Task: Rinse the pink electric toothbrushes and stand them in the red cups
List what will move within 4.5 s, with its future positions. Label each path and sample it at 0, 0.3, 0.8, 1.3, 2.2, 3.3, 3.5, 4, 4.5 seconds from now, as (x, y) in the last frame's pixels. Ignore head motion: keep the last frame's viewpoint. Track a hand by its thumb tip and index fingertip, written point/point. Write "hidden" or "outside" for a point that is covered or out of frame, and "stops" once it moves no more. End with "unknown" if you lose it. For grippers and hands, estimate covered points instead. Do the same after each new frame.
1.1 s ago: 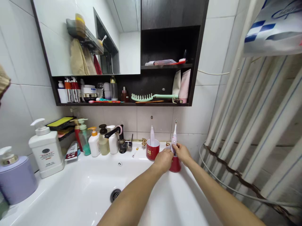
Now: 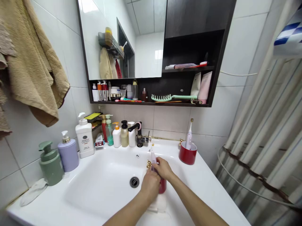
pink and blue electric toothbrush: (154, 161) (169, 158) (158, 180) (157, 181) (158, 178) (157, 183) stops
red cup with gold handle: (162, 168) (157, 178) (160, 172) stops
toothbrush head with yellow bristles: (153, 148) (169, 125) (148, 149) (147, 150) (154, 144) (147, 149) stops
right hand: (154, 160)/(154, 161) (165, 155)/(164, 151) (155, 177)/(153, 180) (154, 178)/(151, 180) (156, 179)/(152, 180) stops

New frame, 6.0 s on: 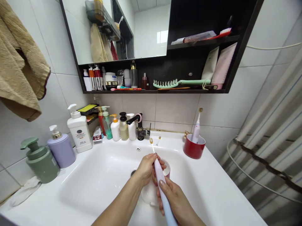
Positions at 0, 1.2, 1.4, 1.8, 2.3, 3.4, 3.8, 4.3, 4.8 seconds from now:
pink and blue electric toothbrush: (162, 187) (170, 179) (181, 180) (185, 201) (168, 178) (174, 179) (174, 179) (172, 179) (170, 156)
red cup with gold handle: (165, 171) (165, 171) (165, 171) (165, 171) (165, 171) (165, 171) (165, 171) (165, 171) (161, 178)
toothbrush head with yellow bristles: (152, 144) (169, 134) (177, 135) (193, 154) (166, 133) (171, 133) (171, 133) (170, 133) (181, 120)
left hand: (158, 154)/(159, 159) (162, 157)/(167, 161) (180, 178)/(178, 173) (188, 200)/(188, 203) (173, 174)/(174, 171) (183, 198)/(181, 185) (182, 197)/(181, 185) (179, 198)/(179, 185) (157, 179)/(161, 170)
right hand: (160, 178)/(154, 181) (168, 170)/(163, 162) (179, 165)/(173, 162) (192, 160)/(184, 158) (170, 173)/(163, 163) (174, 170)/(168, 163) (173, 171)/(168, 163) (171, 170)/(166, 162) (171, 150)/(169, 147)

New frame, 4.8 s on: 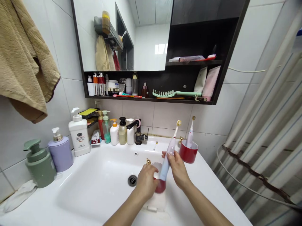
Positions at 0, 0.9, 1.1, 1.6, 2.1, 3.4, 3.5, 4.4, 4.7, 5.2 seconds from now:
pink and blue electric toothbrush: (168, 159) (173, 135) (172, 134) stops
pink patterned electric toothbrush: (190, 139) (190, 139) (190, 139) (190, 139) (190, 139) (190, 139) (190, 139) (161, 162) (157, 164) (153, 166)
red cup with gold handle: (159, 180) (169, 145) stops
red cup with gold handle: (188, 152) (188, 152) (188, 152) (188, 152) (188, 152) (188, 152) (188, 152) (159, 182) (154, 184) (155, 177)
toothbrush head with yellow bristles: (177, 127) (177, 119) (175, 118) stops
round toothbrush head: (193, 121) (193, 121) (193, 121) (193, 121) (193, 121) (193, 121) (193, 121) (164, 137) (160, 141) (136, 130)
left hand: (155, 181)/(159, 173) (170, 143)/(171, 145) (171, 142)/(171, 143) (173, 139)/(166, 127) (168, 130)/(176, 131) (160, 136)/(170, 155) (160, 139)/(170, 159) (163, 155)/(160, 149) (159, 159)/(160, 156) (146, 147)/(146, 147)
right hand: (168, 154)/(167, 152) (173, 139)/(172, 136) (174, 138)/(174, 136) (178, 140)/(183, 131) (191, 139)/(188, 128) (182, 139)/(183, 157) (181, 140)/(182, 152) (159, 179)/(159, 181) (154, 181)/(155, 184) (163, 176)/(161, 166)

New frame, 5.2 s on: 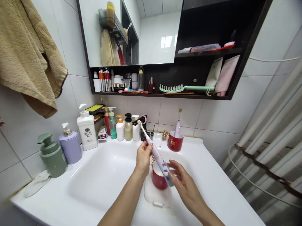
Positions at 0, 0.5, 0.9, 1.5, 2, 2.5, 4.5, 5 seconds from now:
pink patterned electric toothbrush: (159, 162) (163, 170) (159, 174) (160, 176) (160, 174) (163, 176) hidden (183, 162)
round toothbrush head: (142, 126) (148, 140) (146, 141) (146, 143) (145, 143) (148, 143) hidden (169, 129)
left hand: (153, 143)/(152, 143) (154, 148)/(155, 150) (151, 149)/(152, 151) (150, 149)/(152, 152) (149, 150)/(151, 152) (151, 148)/(153, 150) (176, 134)/(176, 134) (174, 131)/(172, 127)
right hand: (170, 173)/(169, 162) (163, 181)/(163, 182) (159, 182)/(158, 185) (159, 182)/(158, 188) (160, 183)/(160, 189) (163, 183)/(162, 190) unknown

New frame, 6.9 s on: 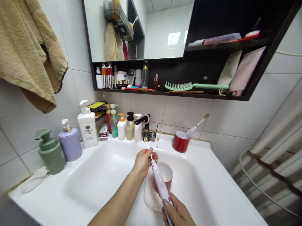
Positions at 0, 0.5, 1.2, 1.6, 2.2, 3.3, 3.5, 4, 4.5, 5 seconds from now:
pink and blue electric toothbrush: (190, 132) (190, 132) (190, 132) (190, 132) (190, 132) (190, 132) (190, 132) (190, 132) (190, 132) (171, 158)
pink patterned electric toothbrush: hidden (164, 188) (165, 188) (166, 189) (167, 190) (174, 163) (195, 156) (211, 143) (207, 139) (204, 138)
red cup with gold handle: (181, 142) (181, 142) (181, 142) (181, 142) (181, 142) (181, 142) (181, 142) (181, 142) (182, 145) (169, 176)
red cup with gold handle: (163, 177) (163, 177) (163, 177) (163, 177) (163, 177) (174, 188) (195, 181) (210, 161) (203, 153) (203, 153)
toothbrush head with yellow bristles: (204, 119) (204, 119) (204, 119) (204, 119) (204, 119) (204, 119) (204, 119) (204, 119) (204, 119) (180, 137)
round toothbrush head: (147, 143) (154, 146) (157, 146) (158, 146) (159, 144) (176, 136) (200, 130) (217, 121) (211, 118) (208, 118)
left hand: (152, 149)/(151, 152) (158, 152)/(159, 155) (161, 153)/(162, 157) (162, 153)/(163, 157) (164, 155)/(166, 159) (171, 188)/(174, 186) (193, 181)/(196, 179) (210, 158)/(211, 157) (182, 144)/(183, 145) (170, 174)/(172, 177)

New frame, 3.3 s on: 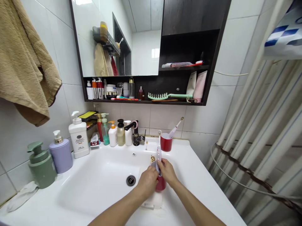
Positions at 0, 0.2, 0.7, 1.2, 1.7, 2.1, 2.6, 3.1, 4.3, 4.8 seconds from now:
pink and blue electric toothbrush: (172, 132) (172, 132) (172, 132) (172, 132) (157, 156) (161, 153) (160, 189) (149, 185) (159, 173) (158, 169)
pink patterned electric toothbrush: (159, 159) (174, 152) (187, 140) (184, 137) stops
red cup with gold handle: (166, 143) (166, 143) (166, 143) (166, 145) (156, 171) (155, 177) (152, 173) stops
red cup with gold handle: (160, 181) (175, 172) (187, 155) (183, 149) stops
toothbrush head with yellow bristles: (181, 121) (181, 121) (181, 121) (181, 121) (163, 137) (174, 129) (147, 148) (139, 146) (143, 151) (146, 146)
round toothbrush head: (159, 136) (176, 130) (190, 122) (185, 120) stops
left hand: (157, 180)/(160, 178) (172, 170)/(175, 169) (186, 152)/(187, 151) (166, 143)/(166, 144) (155, 169)/(158, 171) (154, 178)/(156, 178) (152, 159)/(154, 161) (143, 154)/(144, 156) (144, 155)/(145, 156) unknown
right hand: (158, 159)/(156, 161) (172, 153)/(171, 153) (185, 141)/(184, 140) (185, 136)/(184, 134) (155, 152)/(155, 151) (160, 145)/(160, 146) (152, 171)/(151, 178) (147, 178)/(145, 182) (156, 167)/(154, 172) (157, 165)/(154, 169)

